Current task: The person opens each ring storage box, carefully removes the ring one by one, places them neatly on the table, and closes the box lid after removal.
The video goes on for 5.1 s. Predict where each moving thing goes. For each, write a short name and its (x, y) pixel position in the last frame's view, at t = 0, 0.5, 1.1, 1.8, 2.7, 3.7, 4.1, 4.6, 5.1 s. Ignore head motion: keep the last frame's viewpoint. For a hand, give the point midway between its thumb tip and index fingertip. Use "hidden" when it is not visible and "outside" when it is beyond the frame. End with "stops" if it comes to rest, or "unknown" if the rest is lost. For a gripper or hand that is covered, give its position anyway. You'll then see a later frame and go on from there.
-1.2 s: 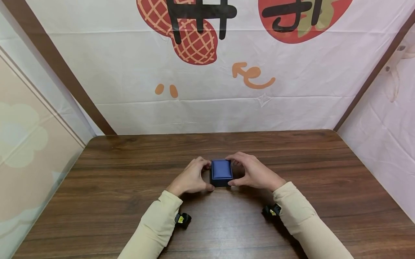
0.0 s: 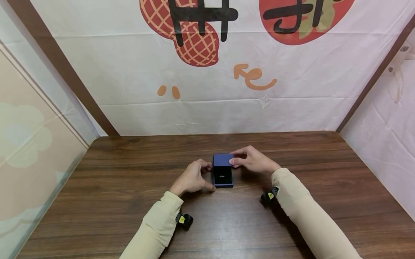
small metal ring: (222, 176) (222, 176) (222, 176) (222, 176) (222, 194) (223, 202) stops
right hand: (221, 157) (223, 152) (222, 174) (215, 177) (217, 197) (217, 204) (221, 172) (224, 153) (221, 158)

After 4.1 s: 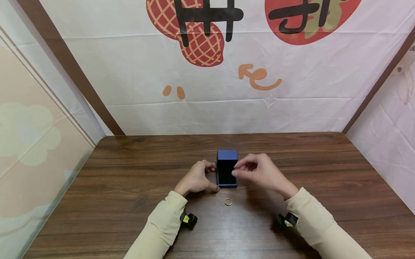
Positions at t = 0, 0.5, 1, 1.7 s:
right hand: (226, 172) (229, 153) (226, 158) (224, 175)

